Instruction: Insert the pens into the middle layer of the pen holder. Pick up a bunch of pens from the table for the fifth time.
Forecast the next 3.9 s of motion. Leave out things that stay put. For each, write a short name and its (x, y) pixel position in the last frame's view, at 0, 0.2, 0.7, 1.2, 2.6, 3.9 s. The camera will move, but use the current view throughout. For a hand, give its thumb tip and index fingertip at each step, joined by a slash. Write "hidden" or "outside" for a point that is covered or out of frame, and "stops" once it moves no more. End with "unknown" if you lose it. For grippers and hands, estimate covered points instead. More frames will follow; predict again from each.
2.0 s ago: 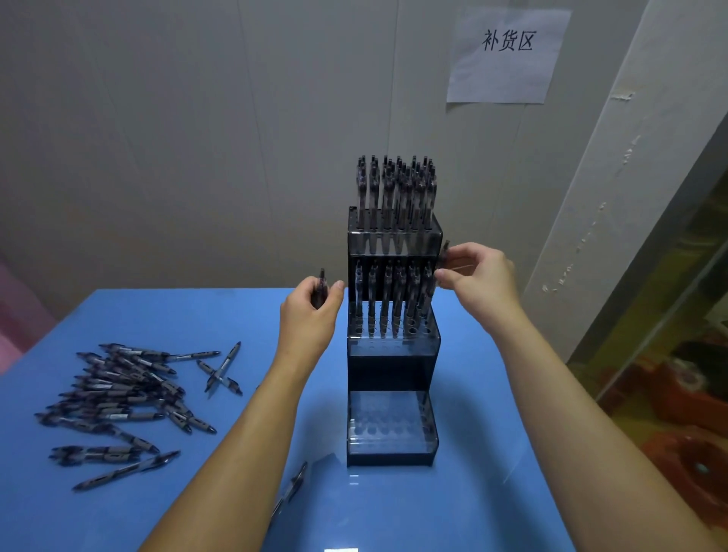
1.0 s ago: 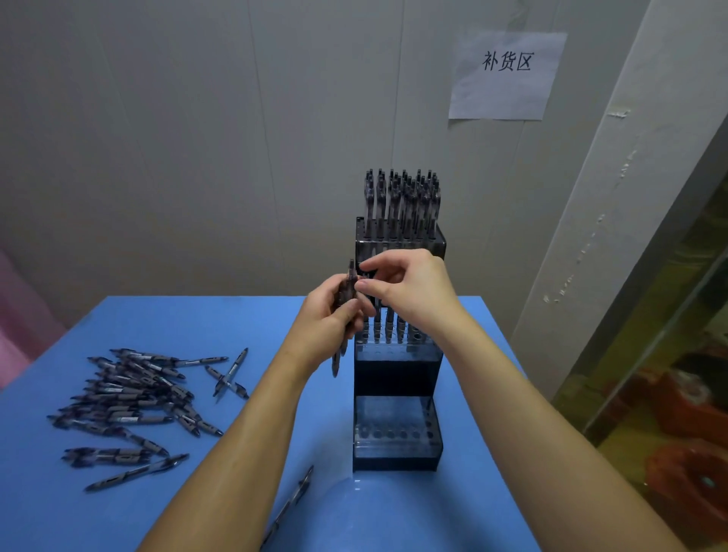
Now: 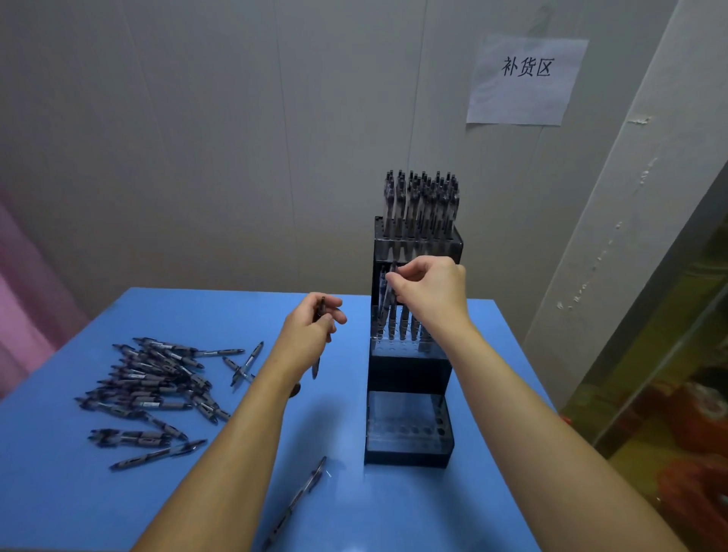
black gel pen: (317, 338) (324, 335) (326, 332) (352, 312) (396, 300) hidden
left hand: (323, 319)/(338, 308) (325, 312)/(336, 309) (340, 312)/(338, 306) (364, 312)/(358, 295) (327, 299)/(328, 291) (133, 454)/(124, 469)
right hand: (390, 273)/(392, 279) (386, 273)/(387, 291) (371, 295)/(386, 306) (353, 288)/(365, 286) (391, 278)/(400, 277) (275, 424)/(274, 410)

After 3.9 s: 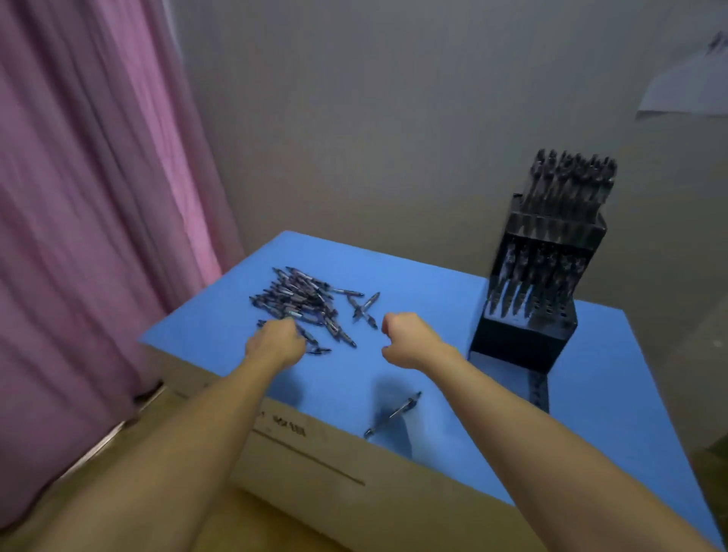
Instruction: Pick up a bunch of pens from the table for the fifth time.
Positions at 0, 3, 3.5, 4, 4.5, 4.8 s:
bunch of black gel pens: (284, 310) (287, 314) (281, 317) (271, 282) (291, 254) (302, 257)
black gel pen: hidden hidden hidden hidden (285, 211) (300, 212)
left hand: (294, 336)/(288, 343) (295, 304)/(290, 316) (292, 309)/(278, 318) (277, 264)/(270, 267) (304, 243)/(302, 242) (317, 248)/(315, 245)
right hand: (394, 345)/(393, 336) (353, 281)/(352, 277) (360, 282)/(359, 280) (349, 282)/(348, 279) (368, 275)/(369, 267) (386, 276)/(388, 267)

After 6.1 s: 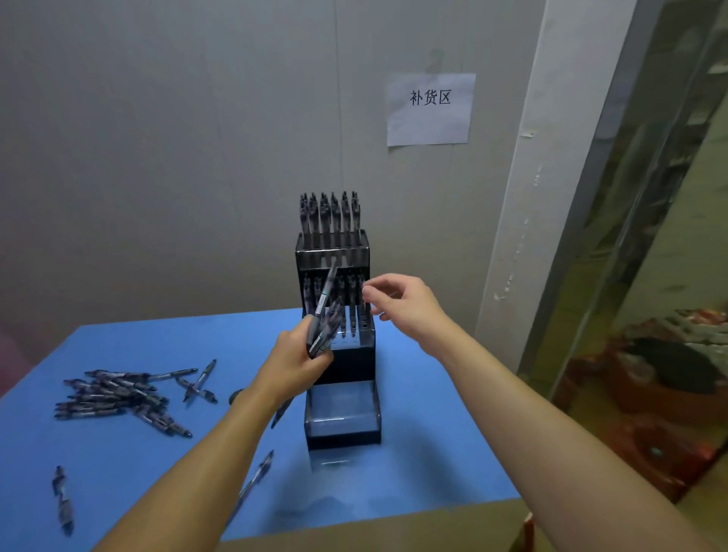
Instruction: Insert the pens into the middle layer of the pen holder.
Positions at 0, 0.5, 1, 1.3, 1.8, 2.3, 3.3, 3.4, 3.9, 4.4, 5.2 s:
bunch of black gel pens: (318, 332) (332, 322) (269, 322) (266, 316) (262, 320) (275, 316) (291, 321) (291, 320) (273, 322) (260, 308) (244, 295)
black gel pen: (325, 294) (340, 284) (339, 280) (328, 290) (326, 309) (321, 312) hidden hidden hidden hidden hidden
black gel pen: hidden hidden hidden hidden hidden hidden (296, 301) (296, 299) (343, 269) (340, 293) (338, 312)
left hand: (323, 352)/(324, 346) (332, 342)/(336, 333) (284, 320)/(277, 319) (280, 314)/(272, 314) (275, 319)/(267, 319) (287, 318)/(280, 316) (306, 325)/(301, 315) (306, 322)/(300, 313) (287, 318)/(277, 319) (275, 306)/(264, 306) (258, 282)/(252, 281)
right hand: (365, 289)/(362, 290) (348, 279)/(345, 278) (347, 264)/(349, 272) (335, 278)/(339, 287) (333, 300)/(341, 315) (310, 279)/(309, 279) (295, 299)/(305, 298) (298, 295)/(307, 295) (351, 253)/(355, 253) (342, 276)/(348, 279) (342, 307)/(349, 316)

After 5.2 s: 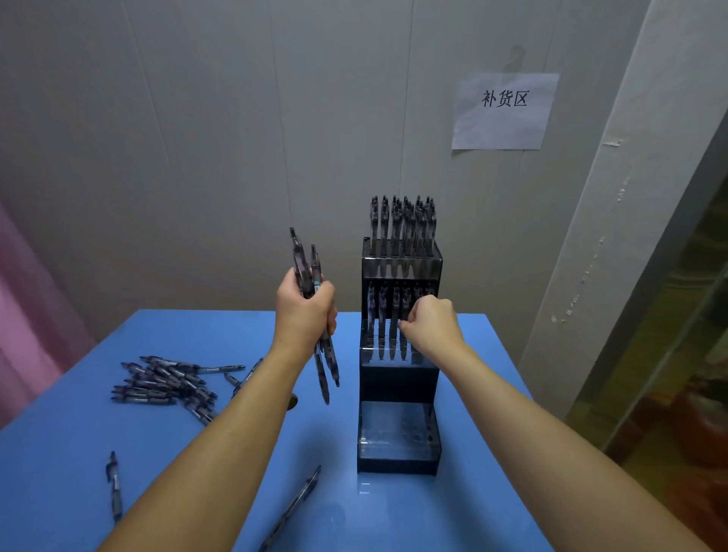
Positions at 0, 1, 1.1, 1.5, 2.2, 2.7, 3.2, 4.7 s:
bunch of black gel pens: (312, 302) (327, 244) (319, 235) (316, 269) (329, 324) (336, 328) (364, 336) (355, 337)
black gel pen: hidden (365, 350) (374, 356) (423, 311) (424, 314) (415, 328) hidden hidden
black gel pen: hidden hidden hidden hidden hidden hidden (374, 317) (432, 305)
left hand: (326, 289)/(321, 288) (343, 241)/(332, 234) (336, 233)/(325, 226) (330, 270)/(322, 270) (339, 325)/(332, 323) (348, 329)/(339, 330) (378, 342)/(372, 336) (371, 328)/(363, 328)
right hand: (409, 323)/(416, 333) (347, 350)/(348, 334) (360, 353)/(357, 335) (418, 298)/(417, 297) (428, 298)/(429, 309) (420, 323)/(426, 337) (372, 302)/(375, 294) (439, 285)/(441, 296)

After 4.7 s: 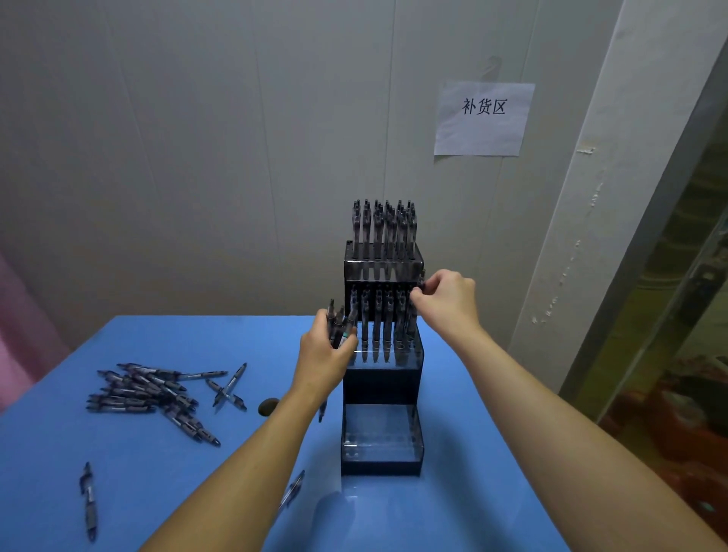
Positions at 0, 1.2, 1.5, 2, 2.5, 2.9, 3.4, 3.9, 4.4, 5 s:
bunch of black gel pens: (338, 339) (364, 326) (384, 317) (349, 332) (303, 343) (300, 347) (295, 347) (312, 346) (325, 346) (308, 350)
black gel pen: hidden (377, 317) (397, 309) (415, 290) (357, 317) (354, 314) (349, 335) hidden hidden hidden
black gel pen: hidden hidden hidden hidden hidden hidden hidden (318, 330) (340, 309) (375, 306)
left hand: (353, 330)/(346, 330) (394, 322)/(384, 309) (409, 318)/(406, 307) (379, 316)/(367, 315) (324, 324)/(313, 334) (321, 334)/(310, 339) (314, 334)/(304, 340) (334, 336)/(326, 331) (349, 333)/(337, 333) (331, 318)/(319, 341)
right hand: (420, 287)/(422, 298) (385, 321)/(382, 313) (398, 311)/(403, 308) (421, 279)/(434, 284) (362, 296)/(368, 306) (361, 294)/(364, 311) (356, 323)/(360, 339) (322, 325)/(327, 319) (350, 283)/(362, 288) (377, 284)/(387, 290)

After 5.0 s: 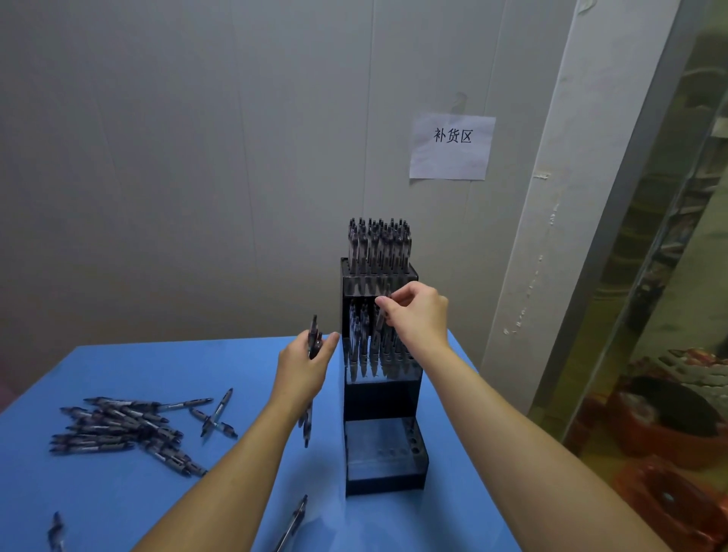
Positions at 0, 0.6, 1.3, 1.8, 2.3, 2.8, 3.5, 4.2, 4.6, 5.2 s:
bunch of black gel pens: (312, 366) (310, 367) (314, 371) (324, 375) (311, 387) (307, 390) (308, 390) (316, 388) (309, 386) (304, 378)
black gel pen: (380, 319) (368, 331) (363, 354) hidden hidden hidden hidden hidden hidden hidden
black gel pen: hidden hidden hidden (332, 346) (386, 310) (381, 331) (375, 351) hidden hidden hidden
black gel pen: hidden hidden hidden hidden hidden hidden hidden (341, 338) (396, 318) (390, 333)
left hand: (335, 333)/(322, 357) (334, 335)/(317, 357) (340, 337)/(328, 355) (360, 347)/(350, 341) (338, 346)/(336, 346) (332, 350)/(332, 346) (337, 355)/(332, 342) (346, 365)/(340, 345) (331, 354)/(332, 340) (311, 342)/(323, 326)
right hand: (379, 297)/(390, 303) (367, 307)/(377, 317) (352, 330)/(364, 335) (332, 337)/(335, 335) (397, 289)/(398, 290) (385, 310)/(390, 315) (376, 341)/(390, 347) (353, 322)/(348, 327) (402, 291)/(400, 291) (393, 302)/(399, 316)

